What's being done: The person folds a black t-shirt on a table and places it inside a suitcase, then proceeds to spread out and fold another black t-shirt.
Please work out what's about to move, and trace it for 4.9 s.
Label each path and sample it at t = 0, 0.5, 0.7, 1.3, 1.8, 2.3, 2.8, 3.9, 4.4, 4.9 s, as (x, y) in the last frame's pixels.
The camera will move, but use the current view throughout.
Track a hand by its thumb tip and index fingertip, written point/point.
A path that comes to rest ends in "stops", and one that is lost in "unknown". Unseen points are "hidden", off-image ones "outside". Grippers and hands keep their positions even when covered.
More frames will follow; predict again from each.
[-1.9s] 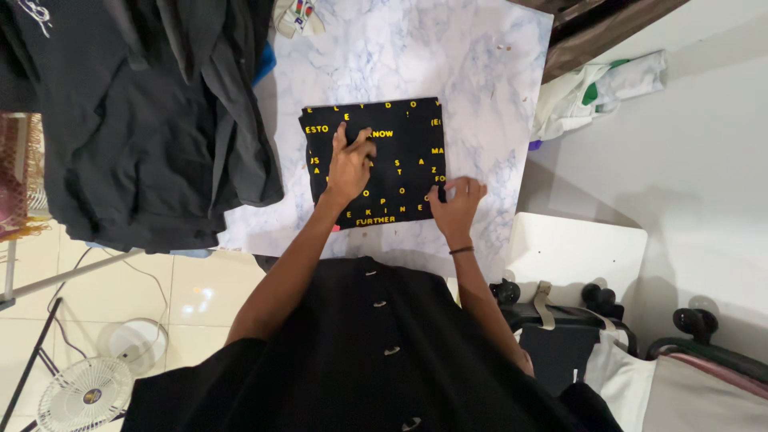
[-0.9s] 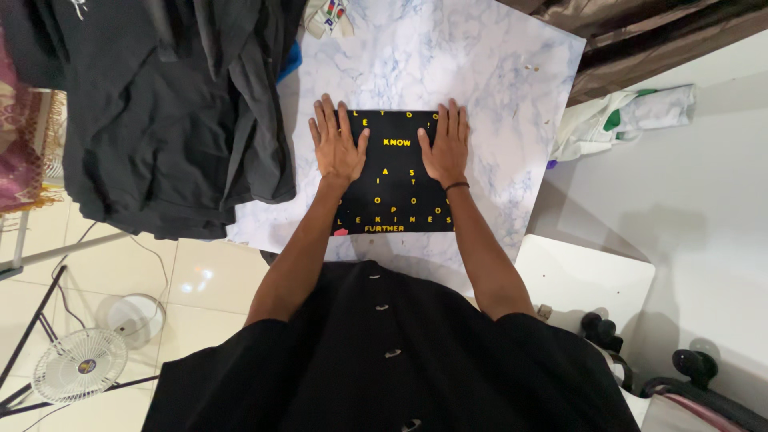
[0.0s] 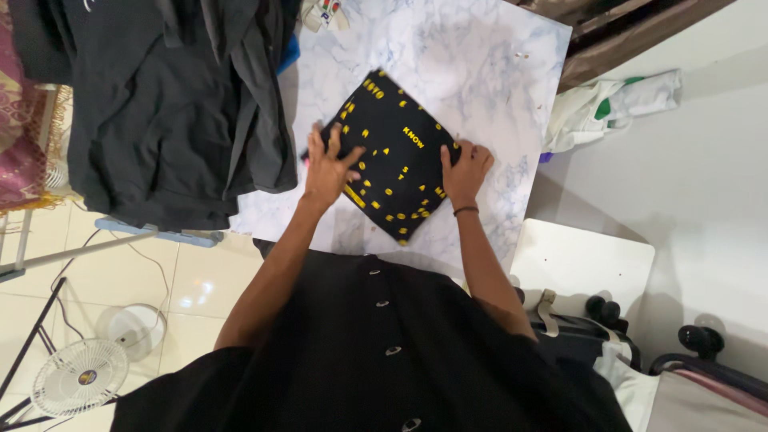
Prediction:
left hand: (362, 182)/(367, 153) (342, 174)/(326, 157) (350, 182)/(335, 173) (347, 184)/(338, 173) (376, 158)/(371, 131) (372, 149)/(361, 118) (355, 129)/(342, 98) (369, 132)/(362, 106) (390, 132)/(385, 104) (368, 115)/(354, 84)
right hand: (443, 149)/(456, 141) (444, 168)/(456, 153) (442, 154)/(454, 138) (434, 159)/(445, 153) (382, 157)/(381, 131) (380, 138)/(383, 113) (408, 116)/(419, 91) (415, 96)/(433, 71) (393, 118)/(394, 92) (394, 118)/(396, 92)

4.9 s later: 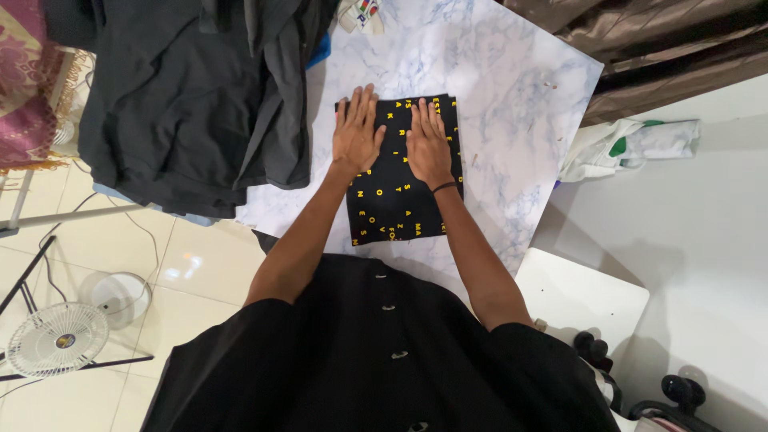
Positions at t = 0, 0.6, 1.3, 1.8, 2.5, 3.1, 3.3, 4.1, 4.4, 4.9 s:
black t-shirt with yellow letters and pink print: (402, 168) (402, 168) (402, 168) (394, 178) (419, 188) (419, 188) (419, 188) (419, 188) (405, 168) (400, 164)
left hand: (384, 127)/(374, 94) (370, 133)/(356, 102) (391, 153)/(391, 131) (390, 169)/(385, 143) (405, 192)/(408, 165) (411, 203)/(419, 173) (410, 201)/(417, 172) (407, 202)/(413, 167) (395, 180)/(395, 145) (394, 175)/(390, 138)
right hand: (410, 132)/(415, 107) (438, 139)/(455, 115) (413, 167)/(431, 144) (444, 193)/(460, 172) (436, 158)/(450, 136) (476, 157)/(492, 140) (435, 162)/(454, 141) (459, 202)/(482, 181) (451, 172)/(467, 149) (424, 204)/(442, 179)

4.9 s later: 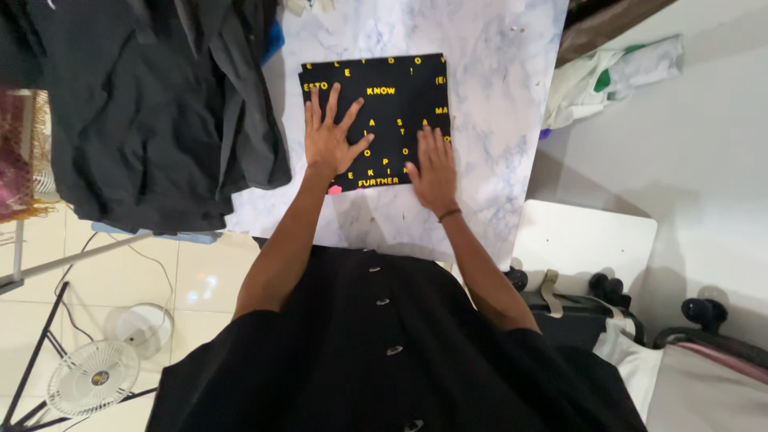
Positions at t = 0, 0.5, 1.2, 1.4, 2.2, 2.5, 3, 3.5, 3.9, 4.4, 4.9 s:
black t-shirt with yellow letters and pink print: (377, 122) (377, 122) (377, 122) (375, 112) (360, 123) (425, 123) (408, 136) (405, 136) (402, 136) (399, 133) (382, 130)
left hand: (371, 133)/(360, 94) (390, 149)/(382, 118) (352, 168)/(336, 136) (355, 168)/(341, 137) (405, 105)/(398, 86) (414, 107)/(418, 74) (364, 131)/(338, 78) (347, 163)/(350, 148) (359, 172)/(353, 176) (373, 158)/(365, 170) (372, 116)/(371, 77)
right hand: (408, 158)/(422, 128) (395, 141)/(398, 117) (430, 140)/(449, 118) (440, 140)/(460, 128) (404, 160)/(408, 133) (501, 143)/(481, 132) (452, 150)/(465, 129) (439, 183)/(455, 165) (452, 141)/(458, 127) (452, 116)/(458, 100) (390, 200)/(397, 201)

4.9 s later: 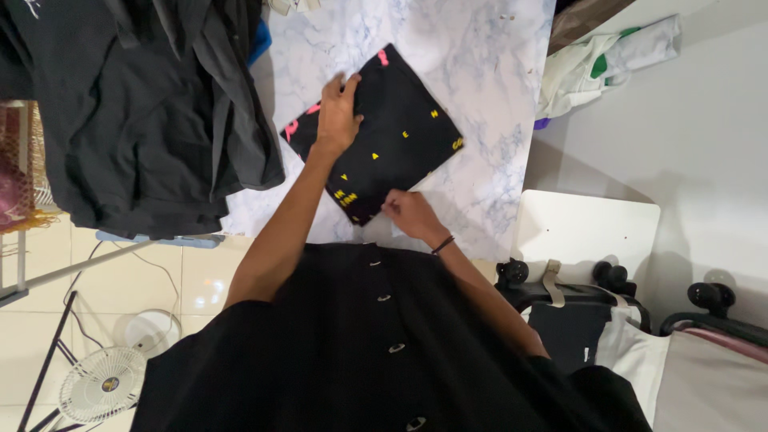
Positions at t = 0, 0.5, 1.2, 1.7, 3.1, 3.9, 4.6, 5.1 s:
black t-shirt with yellow letters and pink print: (373, 134) (368, 128) (358, 129) (358, 123) (358, 123) (358, 123) (358, 123) (360, 109)
left hand: (363, 122)/(360, 83) (375, 169)/(354, 141) (340, 133)/(320, 106) (348, 147)/(328, 121) (371, 160)/(359, 130) (315, 146)/(295, 123) (315, 164)/(304, 162) (319, 173)/(309, 179)
right hand: (386, 203)/(393, 203) (387, 135)/(394, 104) (392, 137)/(403, 114) (397, 103)/(409, 75) (381, 165)/(383, 138) (369, 166)/(357, 139) (308, 69)/(302, 59) (298, 60)/(299, 58)

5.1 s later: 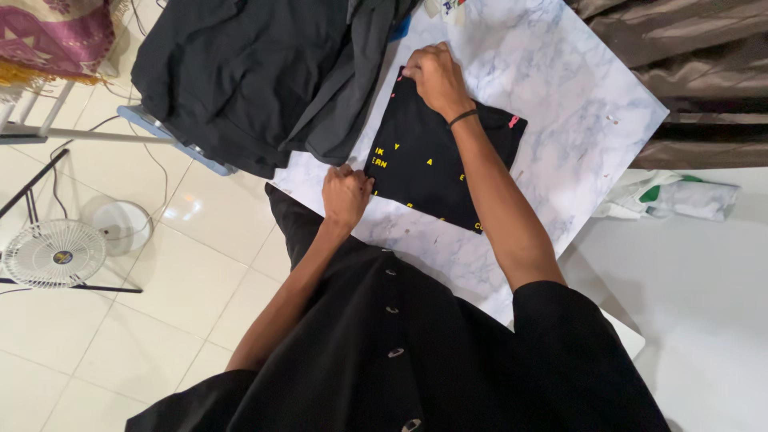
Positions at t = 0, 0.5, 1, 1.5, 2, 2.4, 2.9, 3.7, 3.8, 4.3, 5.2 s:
right hand: (409, 71)/(411, 70) (404, 82)/(411, 76) (404, 71)/(412, 74) (410, 67)/(419, 74) (400, 67)/(411, 69) (413, 57)/(418, 56) (373, 168)/(375, 138) (384, 92)/(397, 60) (388, 84)/(400, 55) (376, 176)/(384, 148) (389, 180)/(399, 151)

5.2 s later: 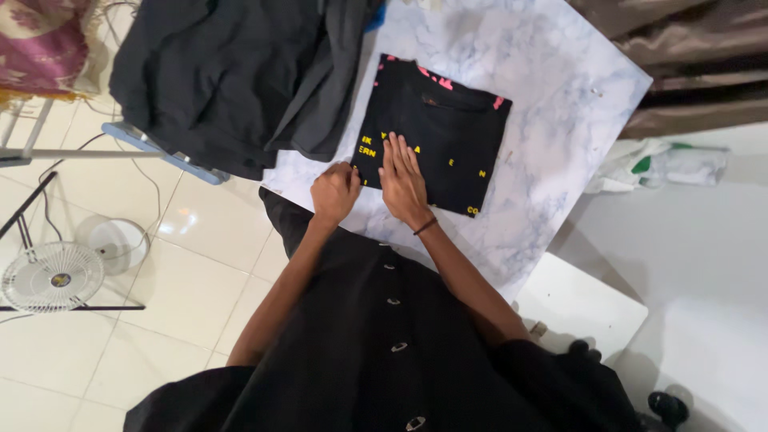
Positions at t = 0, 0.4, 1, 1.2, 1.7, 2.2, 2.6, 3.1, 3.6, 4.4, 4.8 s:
left hand: (356, 170)/(350, 175) (353, 170)/(347, 177) (354, 175)/(350, 180) (355, 174)/(349, 179) (355, 175)/(350, 180) (359, 170)/(350, 179) (418, 165)/(411, 165) (504, 126)/(499, 105) (499, 128)/(511, 111) (500, 124)/(516, 94) (496, 126)/(499, 99)
right hand: (380, 169)/(387, 140) (392, 168)/(401, 141) (376, 122)/(388, 92) (363, 164)/(371, 135) (371, 125)/(379, 96) (407, 190)/(418, 166) (481, 200)/(491, 187) (522, 169)/(522, 164) (522, 126)/(519, 122) (514, 124)/(514, 128) (517, 119)/(515, 128)

